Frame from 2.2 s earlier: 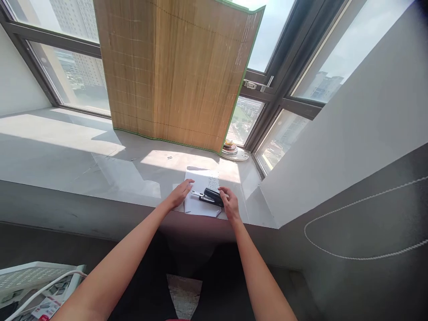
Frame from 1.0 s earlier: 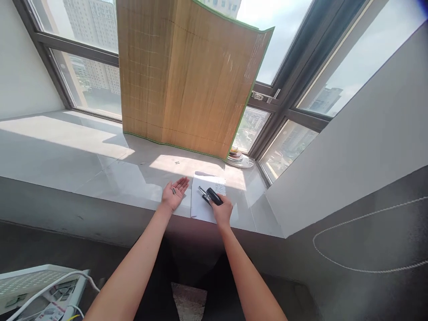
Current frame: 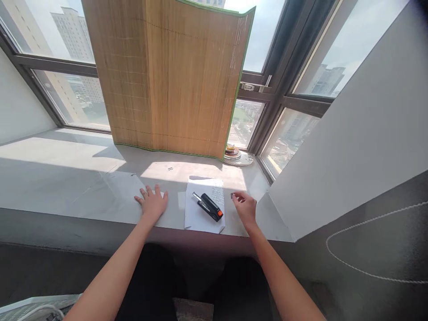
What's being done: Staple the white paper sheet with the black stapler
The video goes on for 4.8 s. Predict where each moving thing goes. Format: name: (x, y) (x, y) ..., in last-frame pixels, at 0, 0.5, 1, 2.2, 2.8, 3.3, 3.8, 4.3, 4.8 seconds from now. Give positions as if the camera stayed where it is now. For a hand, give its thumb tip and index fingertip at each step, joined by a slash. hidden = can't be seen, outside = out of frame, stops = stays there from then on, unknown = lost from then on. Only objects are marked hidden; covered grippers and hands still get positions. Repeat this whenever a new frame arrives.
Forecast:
small strip of staples: (233, 195) (235, 185) (237, 176) stops
small strip of staples: (170, 169) (170, 169) (170, 169) hidden hidden hidden hidden (197, 206) (197, 205)
left hand: (165, 190)/(157, 185) (164, 191)/(156, 186) (164, 189)/(157, 186) (187, 195)/(191, 189) (192, 201)/(196, 200) (194, 204)/(199, 203) (197, 206)/(202, 205) (197, 208)/(200, 206) (199, 208)/(200, 209)
right hand: (233, 194)/(231, 194) (239, 172)/(238, 173) (236, 191)/(235, 195) (224, 194)/(225, 198) (212, 211)/(209, 206) (214, 210)/(211, 206) (217, 208)/(216, 202) stops

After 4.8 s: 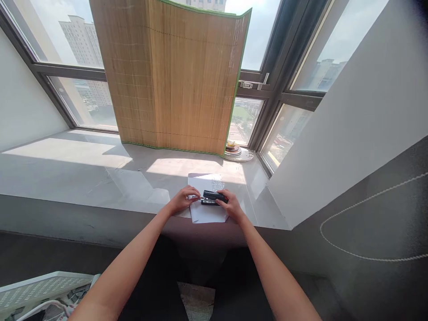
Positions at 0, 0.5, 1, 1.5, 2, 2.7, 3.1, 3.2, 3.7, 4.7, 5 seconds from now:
black stapler: (213, 198) (213, 198) (213, 198) (219, 197) (213, 201) (207, 200) (221, 197) (237, 199) (237, 196) (234, 193) (232, 193)
left hand: (200, 199)/(201, 200) (200, 200)/(201, 200) (200, 200)/(201, 200) (199, 201)/(199, 202) (198, 205)/(200, 197) (198, 201)/(196, 196) (199, 199)/(201, 196) (200, 201)/(201, 198) (202, 203)/(204, 199) (231, 199)/(234, 183) (232, 200)/(233, 185)
right hand: (216, 200)/(215, 195) (216, 200)/(215, 195) (216, 200)/(215, 195) (222, 196)/(220, 193) (216, 199)/(214, 196) (211, 197)/(209, 194) (225, 196)/(224, 191) (239, 197)/(239, 193) (238, 196)/(234, 190) (236, 193)/(230, 183) (235, 193)/(228, 183)

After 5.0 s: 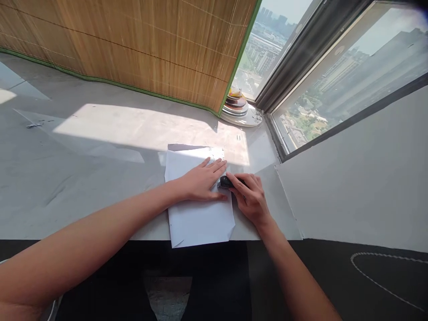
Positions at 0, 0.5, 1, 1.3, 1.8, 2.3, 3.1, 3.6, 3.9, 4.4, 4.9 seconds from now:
black stapler: (227, 183) (226, 182) (236, 174) (236, 170) (236, 168) (187, 169) (232, 180) stops
white paper sheet: (199, 198) (199, 198) (199, 198) (199, 198) (199, 198) (192, 193) (230, 190) (230, 190) (230, 190) (230, 187) (179, 181)
left hand: (228, 198)/(231, 169) (227, 198)/(231, 168) (227, 196)/(228, 164) (218, 182)/(227, 163) (120, 154)/(122, 143) (101, 161)/(99, 146) (100, 160)/(99, 146) (95, 161)/(98, 147) (53, 163)/(42, 145) (51, 165)/(42, 148) (49, 165)/(44, 150)
right hand: (234, 187)/(226, 173) (233, 187)/(220, 175) (243, 178)/(236, 166) (244, 174)/(242, 161) (239, 175)/(243, 162) (192, 179)/(190, 169) (267, 183)/(261, 186) (265, 185)/(259, 187) (263, 175)/(258, 177) (228, 151)/(233, 138) (180, 141)/(185, 128)

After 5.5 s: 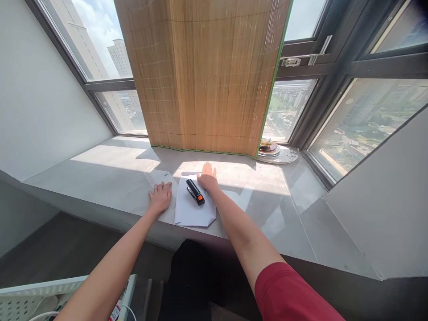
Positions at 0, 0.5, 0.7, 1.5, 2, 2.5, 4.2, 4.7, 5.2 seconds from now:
black stapler: (195, 192) (195, 192) (195, 192) (195, 192) (240, 198) (242, 204) (245, 203) (246, 209) (249, 210)
white paper sheet: (195, 201) (227, 208) (240, 210) (247, 215) stops
left hand: (169, 190)/(170, 184) (169, 190)/(169, 183) (169, 190)/(170, 183) (169, 189)/(170, 183) (196, 199)/(200, 193) (231, 219)/(227, 199) (201, 196)/(200, 200) (215, 199)/(213, 189) (249, 217)/(250, 210)
right hand: (198, 174)/(204, 165) (229, 179)/(237, 170) (241, 180)/(248, 172) (244, 178)/(243, 174) (238, 211)/(244, 205) (252, 213)/(248, 203) (245, 210)/(247, 201) (247, 210)/(251, 197) (249, 225)/(239, 221)

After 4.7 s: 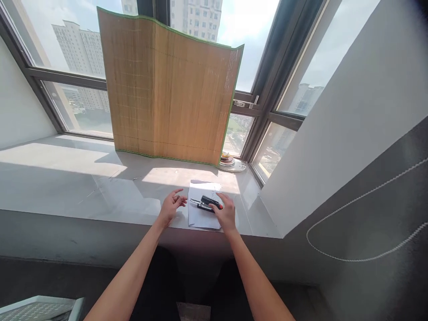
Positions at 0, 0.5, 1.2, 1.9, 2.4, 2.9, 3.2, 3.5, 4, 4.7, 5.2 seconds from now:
small strip of staples: hidden hidden hidden (176, 172) hidden hidden hidden (193, 199) (193, 198) (198, 201) (198, 200)
small strip of staples: hidden (203, 204) (221, 190) (231, 181) stops
left hand: (186, 196)/(184, 189) (211, 203)/(212, 201) (167, 196)/(162, 192) (173, 180)/(173, 176) (177, 180)/(179, 180) (181, 189)/(186, 186) (183, 200)/(188, 201) (188, 201)/(191, 203) (194, 196)/(193, 194) (196, 201)/(198, 201) (197, 201)/(198, 201)
right hand: (211, 204)/(213, 194) (210, 210)/(204, 207) (232, 180)/(230, 181) (233, 195)/(233, 198) (233, 194)/(232, 197) (233, 195)/(232, 197) (233, 195)/(232, 197) (222, 197)/(222, 203) (211, 209)/(210, 202) stops

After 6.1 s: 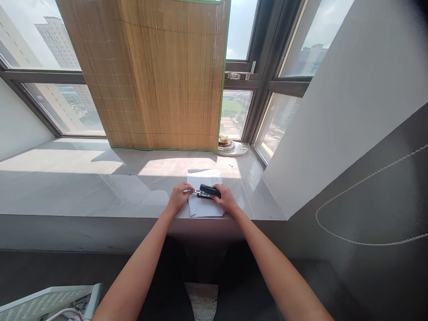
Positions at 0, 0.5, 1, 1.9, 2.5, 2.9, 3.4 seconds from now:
black stapler: (209, 192) (215, 196) (218, 191) (227, 184) stops
left hand: (193, 190)/(195, 191) (202, 200)/(199, 197) (206, 193)/(204, 186) (219, 205)/(224, 191) stops
right hand: (211, 195)/(210, 191) (217, 196)/(215, 192) (222, 193)/(221, 187) (231, 186)/(224, 178) (230, 186)/(222, 177) (231, 186)/(221, 178) (231, 189)/(218, 180)

